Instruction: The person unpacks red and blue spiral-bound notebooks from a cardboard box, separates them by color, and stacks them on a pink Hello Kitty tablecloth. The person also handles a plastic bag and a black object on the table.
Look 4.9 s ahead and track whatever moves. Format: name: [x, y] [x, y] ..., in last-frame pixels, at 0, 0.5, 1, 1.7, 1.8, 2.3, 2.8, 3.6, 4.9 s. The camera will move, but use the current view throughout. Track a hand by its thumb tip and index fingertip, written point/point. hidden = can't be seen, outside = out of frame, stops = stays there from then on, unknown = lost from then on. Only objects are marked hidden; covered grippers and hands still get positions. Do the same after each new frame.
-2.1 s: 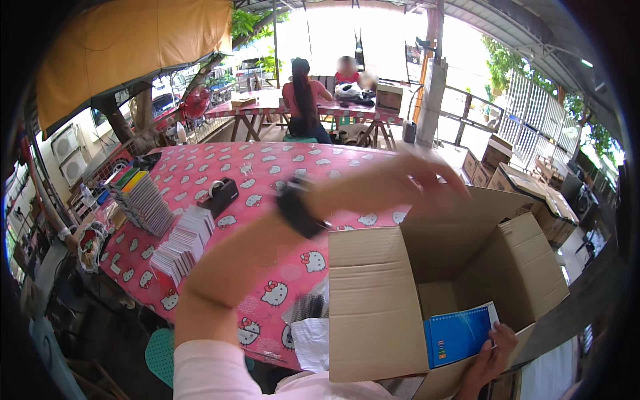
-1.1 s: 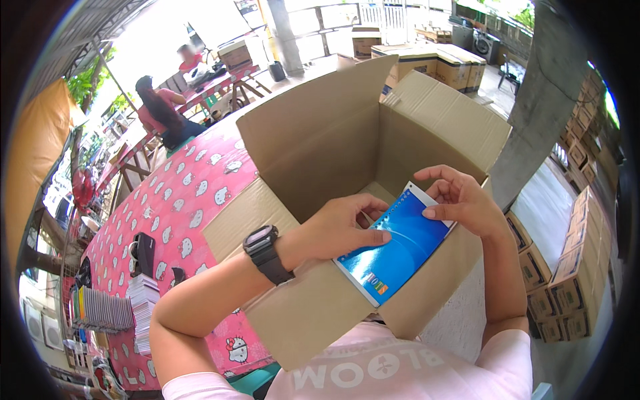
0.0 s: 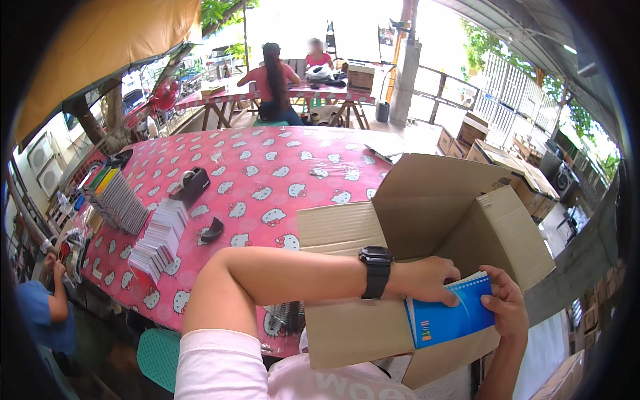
stack of blue notebooks: [452, 311] [455, 308] [452, 303] [449, 301] [449, 300] [450, 304] [458, 318] [437, 323] [404, 242]
left hand: [452, 303]/[457, 280] [444, 306]/[444, 287] [465, 311]/[459, 300] [472, 302]/[465, 299] [472, 302]/[464, 297] [470, 306]/[462, 300] [476, 311]/[457, 308] [462, 316]/[450, 315] [392, 214]/[415, 216]
right hand: [483, 298]/[483, 268] [480, 291]/[486, 267] [472, 314]/[484, 273] [486, 298]/[492, 269] [490, 295]/[491, 272] [499, 295]/[494, 275] [501, 301]/[503, 278] [504, 303]/[501, 287] [431, 285]/[450, 243]

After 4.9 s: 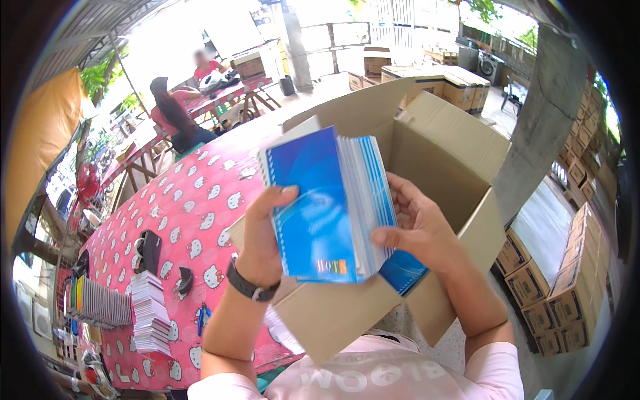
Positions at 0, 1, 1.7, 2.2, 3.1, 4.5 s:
stack of blue notebooks: [325, 205] [196, 343] [227, 352] [228, 353] [184, 340] [202, 335]
blue-handled pliers: [203, 318] [203, 318] [203, 318] [203, 318] [235, 267] [255, 255]
left hand: [293, 187]/[324, 174] [174, 356]/[176, 334] [235, 356]/[225, 334] [233, 362]/[230, 334] [196, 355]/[170, 321] [214, 360]/[180, 329]
right hand: [373, 234]/[380, 179] [225, 318]/[229, 303] [242, 353]/[235, 330] [242, 347]/[241, 330] [233, 277]/[228, 260] [228, 346]/[205, 304]

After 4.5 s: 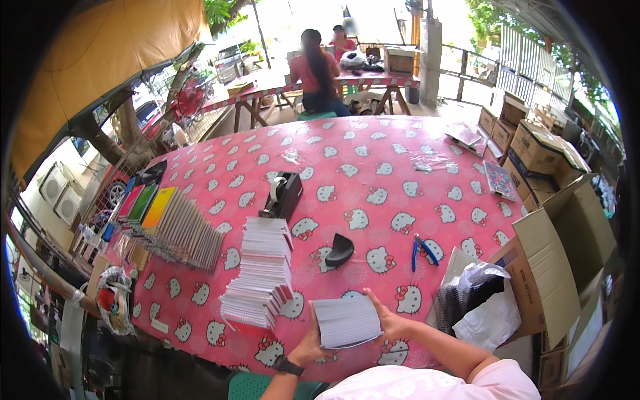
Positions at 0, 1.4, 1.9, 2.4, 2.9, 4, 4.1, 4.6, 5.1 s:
stack of blue notebooks: [346, 321] [332, 247] [340, 249] stops
stack of blue notebooks: hidden hidden hidden [569, 293] [530, 306] [538, 304] [539, 302] [537, 306] [545, 297]
left hand: [339, 352]/[306, 304] [312, 240]/[314, 245] [365, 203]/[334, 180] [581, 267]/[571, 256] [552, 304]/[540, 310] [548, 296]/[540, 305] [549, 296]/[541, 304] [548, 299]/[541, 305] [553, 291]/[549, 303]
right hand: [373, 341]/[370, 287] [349, 241]/[348, 244] [465, 399]/[457, 373] [581, 304]/[577, 298] [567, 314]/[564, 309] [569, 313]/[568, 307] stops

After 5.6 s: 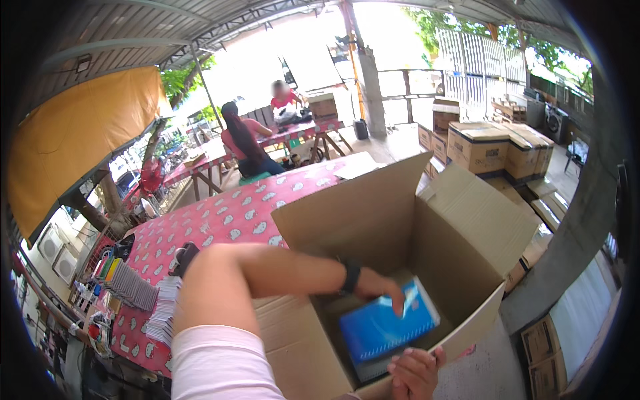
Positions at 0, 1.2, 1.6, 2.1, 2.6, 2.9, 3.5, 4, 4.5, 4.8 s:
stack of blue notebooks: [388, 326] [208, 355] [215, 366] [205, 356] [201, 355] [202, 355] [204, 352] [199, 347] [197, 350] [189, 352]
single blue notebook: hidden hidden hidden [227, 346] [251, 361] [245, 363] stops
left hand: [398, 314]/[407, 319] [183, 345]/[203, 337] [192, 356]/[212, 353] [187, 347]/[206, 341] [176, 350]/[192, 345] [176, 349]/[197, 344] [184, 344]/[203, 341] [178, 342]/[197, 339] [182, 350]/[194, 343] [170, 354]/[180, 343]
right hand: [389, 384]/[389, 372] [228, 346]/[231, 343] [226, 359]/[229, 357] [234, 340]/[235, 332] [258, 357]/[255, 345] [211, 348]/[218, 349] [210, 347]/[221, 342] [208, 337]/[217, 335] [221, 331]/[227, 325] [228, 337]/[229, 326]

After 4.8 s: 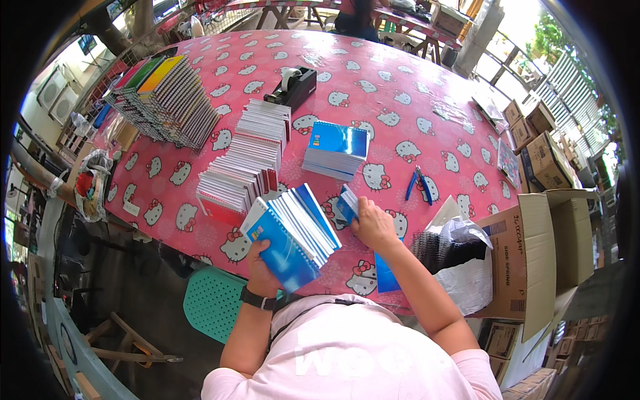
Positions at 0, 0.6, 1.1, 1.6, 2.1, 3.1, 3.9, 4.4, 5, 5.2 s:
stack of blue notebooks: [291, 237] [289, 238] [301, 225] [315, 224] [323, 224] [319, 223] [333, 221] [327, 215] [328, 203] [326, 211]
small bunch of blue notebooks: [350, 205] [335, 133] stops
left hand: [265, 242]/[279, 220] [263, 244]/[274, 223] [278, 227]/[295, 211] [293, 223]/[310, 211] [296, 219]/[315, 210] [291, 231]/[296, 221] [331, 239]/[360, 202] [326, 223]/[342, 190] [319, 219]/[304, 190] [311, 232]/[278, 189]
right hand: [356, 219]/[364, 204] [337, 132]/[331, 113] [325, 212]/[326, 192] [332, 227]/[348, 198] [339, 223]/[355, 194] [350, 221]/[373, 185] [351, 235]/[354, 199] [377, 215]/[379, 204] [349, 232]/[348, 182] [352, 232]/[338, 190]

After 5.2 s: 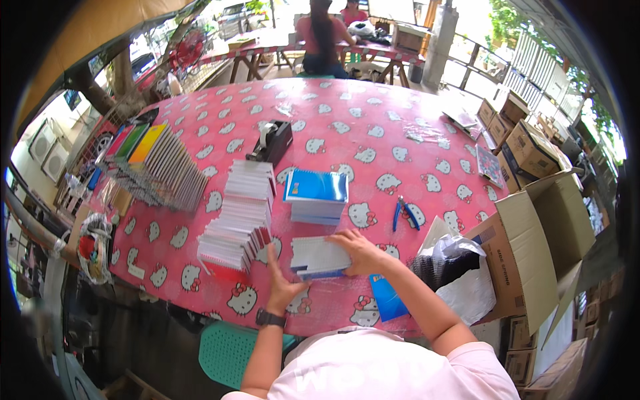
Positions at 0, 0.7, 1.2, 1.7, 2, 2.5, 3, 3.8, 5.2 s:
stack of blue notebooks: [320, 257] [326, 250] [323, 169] [317, 167] stops
single blue notebook: [390, 295] [390, 295] [390, 295] [390, 295] [390, 295] [390, 295] [390, 295] [390, 295] [383, 308]
white-topped bunch of notebooks: hidden hidden hidden hidden [543, 282] [496, 292] [499, 292] [588, 238] [340, 289]
left hand: [310, 278]/[273, 244] [319, 269]/[291, 229] [299, 151]/[285, 161] [507, 173]/[517, 155] [537, 254]/[535, 239] [498, 291]/[482, 293] [500, 286]/[487, 290] [569, 216]/[563, 222] [323, 286]/[328, 281]
right hand: [347, 273]/[328, 236] [343, 266]/[350, 221] [347, 165]/[351, 173] [560, 373]/[566, 342] [556, 302]/[555, 289] [546, 305]/[545, 295] [545, 302]/[541, 292] [552, 296]/[550, 283] [392, 298]/[389, 274]

